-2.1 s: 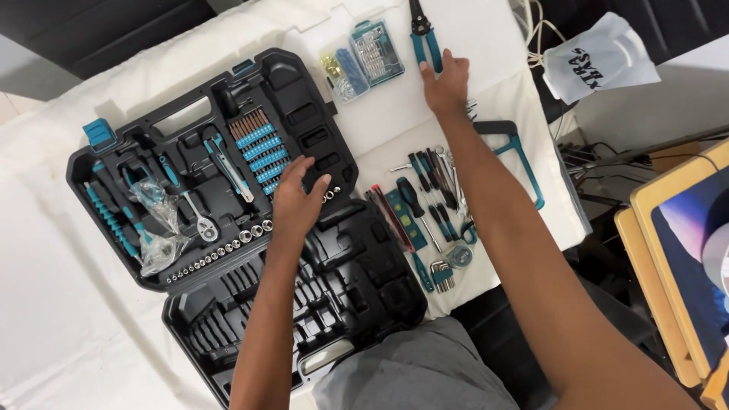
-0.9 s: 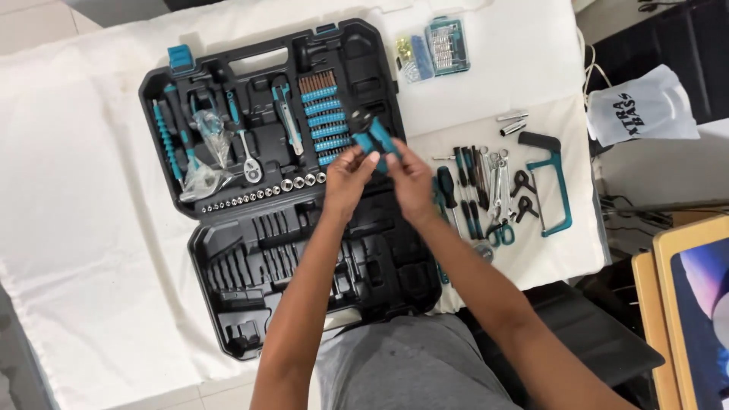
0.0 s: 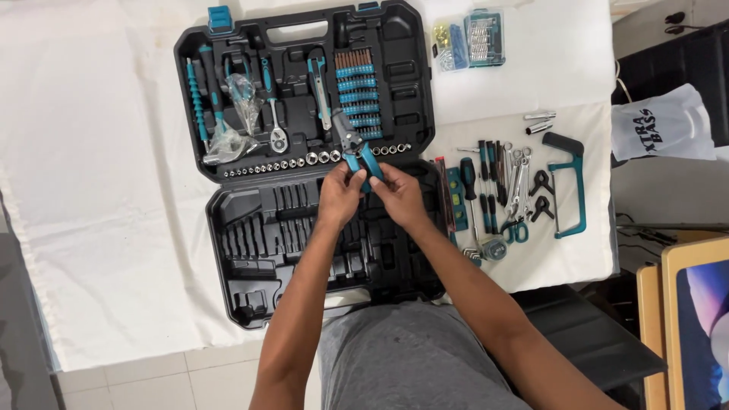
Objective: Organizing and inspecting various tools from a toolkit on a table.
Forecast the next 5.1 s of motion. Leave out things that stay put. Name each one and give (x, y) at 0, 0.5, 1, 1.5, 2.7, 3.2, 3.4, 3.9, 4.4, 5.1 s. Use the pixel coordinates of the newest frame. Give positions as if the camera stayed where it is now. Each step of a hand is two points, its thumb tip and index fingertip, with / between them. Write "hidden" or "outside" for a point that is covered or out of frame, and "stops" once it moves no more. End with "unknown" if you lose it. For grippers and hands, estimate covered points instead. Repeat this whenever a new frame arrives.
teal-handled wire stripper: (354, 149) (353, 161) (348, 163) (350, 158) (350, 148) (339, 138) (335, 142) (314, 154) (300, 116) (291, 110)
left hand: (363, 171)/(364, 170) (367, 162)/(377, 159) (375, 161)/(373, 179) (376, 157)/(382, 166) (363, 151)/(370, 152) (336, 133)/(353, 138) (340, 140)/(355, 146) (313, 154)/(322, 170) (280, 154)/(258, 137) (285, 133)/(253, 105)
right hand: (372, 180)/(368, 169) (368, 184)/(360, 179) (366, 191)/(360, 182) (369, 188)/(362, 182) (432, 62)/(435, 56) (369, 146)/(351, 122) (369, 149)/(353, 129) (327, 188)/(329, 156) (309, 145)/(314, 127) (297, 135)/(306, 118)

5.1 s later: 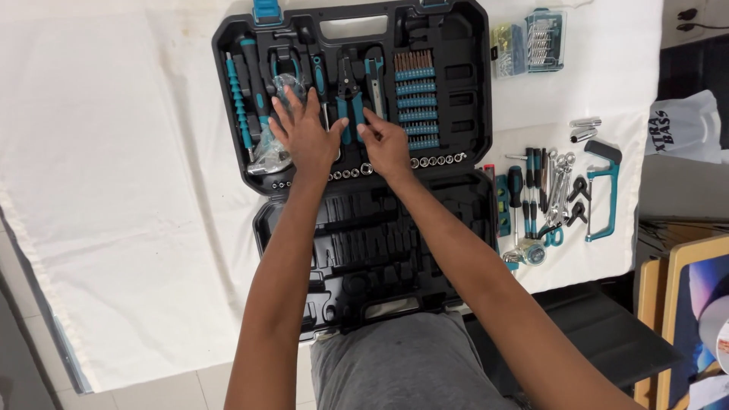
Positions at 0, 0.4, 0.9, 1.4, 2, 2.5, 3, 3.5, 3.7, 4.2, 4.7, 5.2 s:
teal-handled wire stripper: (349, 97) (348, 97) (349, 94) (350, 96) (360, 87) stops
slim white blade case with black cap: hidden hidden hidden hidden hidden hidden hidden hidden hidden (506, 73) (500, 75) (511, 88)
left hand: (345, 123)/(311, 91) (345, 123)/(316, 92) (346, 123)/(314, 92) (349, 127)/(318, 101) (401, 162)/(377, 137) (426, 154)/(404, 131) (429, 142)/(408, 118) (430, 139)/(411, 117) (429, 139)/(411, 117) (429, 145)/(411, 122) (427, 153)/(410, 132) (414, 162)/(398, 142)
right hand: (358, 126)/(365, 107) (354, 133)/(364, 108) (357, 134)/(365, 112) (358, 136)/(364, 112) (439, 154)/(439, 137) (522, 111)/(523, 100) (520, 84)/(520, 76) (501, 78)/(508, 51) (501, 78)/(497, 53) (505, 97)/(506, 77) (497, 96)/(506, 86) (517, 106)/(520, 102)

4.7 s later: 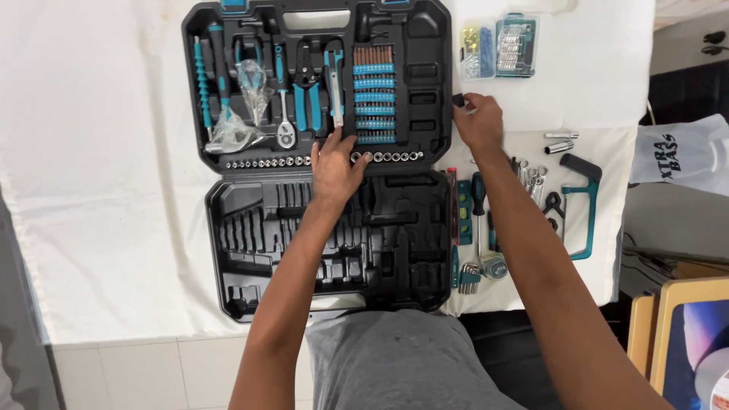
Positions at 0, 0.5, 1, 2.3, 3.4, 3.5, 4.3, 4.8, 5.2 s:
slim white blade case with black cap: (457, 85) (462, 101) (441, 114) (270, 198) (381, 152) (424, 129) (460, 99) (467, 91) (467, 91)
left hand: (367, 158)/(353, 137) (353, 166)/(340, 145) (328, 180)/(315, 159) (264, 183)/(266, 172) (305, 173)/(307, 161) (310, 173)/(311, 163) (332, 167)/(333, 157) (332, 173)/(334, 163) (336, 184)/(337, 173)
right hand: (453, 106)/(464, 96) (469, 117)/(476, 114) (455, 133)/(463, 123) (315, 196)/(312, 180) (418, 155)/(417, 144) (454, 137)/(454, 127) (477, 102)/(478, 98) (472, 111)/(475, 101) (469, 158)/(473, 148)

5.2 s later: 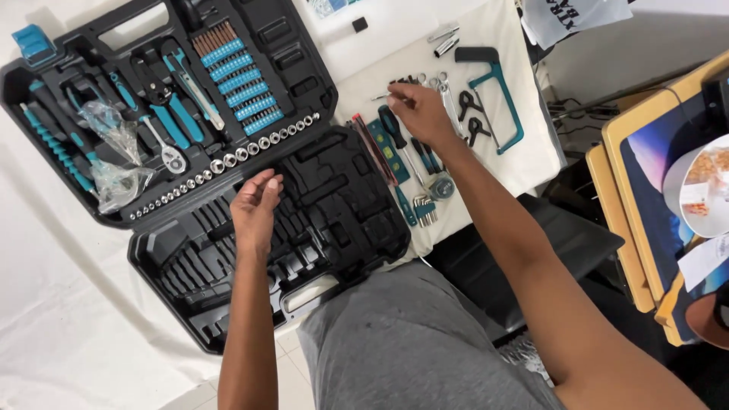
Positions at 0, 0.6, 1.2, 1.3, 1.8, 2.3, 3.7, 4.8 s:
small black and teal precision screwdriver: (420, 154) hidden hidden hidden hidden hidden (422, 147) (399, 127)
small black and teal precision screwdriver: (429, 154) hidden hidden hidden hidden hidden (429, 147) (405, 126)
left hand: (274, 181)/(272, 170) (322, 190)/(323, 179) (328, 199)/(328, 187) (328, 200)/(328, 188) (332, 199)/(332, 188) (350, 197)/(351, 183) (345, 204)/(345, 192) (341, 202)/(341, 191)
right hand: (389, 100)/(390, 87) (404, 132)/(408, 115) (404, 138)/(413, 118) (405, 143)/(412, 125) (394, 156)/(399, 148) (421, 136)/(429, 127) (418, 155)/(429, 152) (396, 132)/(401, 124)

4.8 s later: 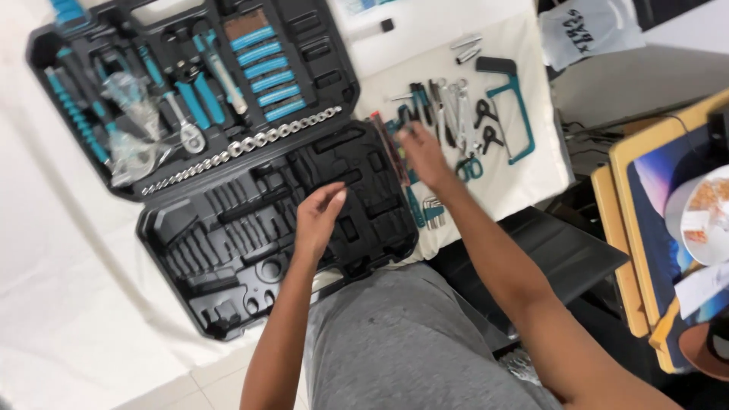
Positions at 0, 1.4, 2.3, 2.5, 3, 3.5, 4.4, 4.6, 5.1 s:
small black and teal precision screwdriver: (404, 129) (282, 234) (289, 242) (293, 238) (299, 236) (301, 235) stops
small black and teal precision screwdriver: (410, 128) (330, 211) (324, 225) stops
left hand: (341, 195)/(342, 185) (276, 226)/(279, 222) (283, 235)/(283, 233) (289, 230)/(289, 228) (297, 228)/(295, 227) (300, 227)/(294, 225) (304, 231)/(292, 227) (303, 231)/(296, 228) (305, 232)/(300, 231)
right hand: (401, 132)/(405, 126) (327, 213)/(330, 200) (321, 226)/(325, 211) (317, 227)/(324, 213) (314, 228)/(322, 220) (314, 227)/(328, 226) stops

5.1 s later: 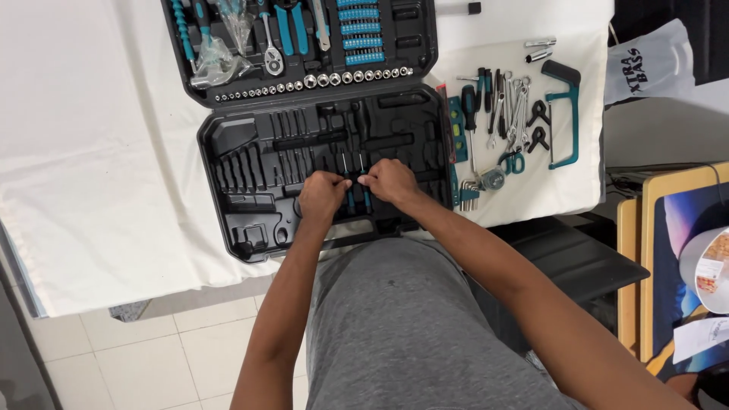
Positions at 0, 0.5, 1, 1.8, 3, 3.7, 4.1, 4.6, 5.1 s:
pair of black and teal precision screwdrivers: (484, 90) (484, 90) (484, 90) (484, 90) (484, 90) (487, 79) (488, 82) (500, 64) (396, 112)
left hand: (350, 182)/(344, 181) (350, 184)/(343, 180) (349, 182)/(342, 180) (350, 180)/(341, 182) (417, 160)/(407, 144) (431, 146)/(419, 133) (431, 140)/(419, 128) (426, 123)/(420, 113) (390, 113)/(391, 111)
right hand: (359, 180)/(370, 184) (360, 179)/(371, 187) (359, 181)/(369, 184) (358, 180)/(366, 182) (467, 119)/(468, 119) (476, 94)/(491, 94) (478, 97)/(490, 95) (489, 74)/(496, 70) (392, 117)/(388, 110)

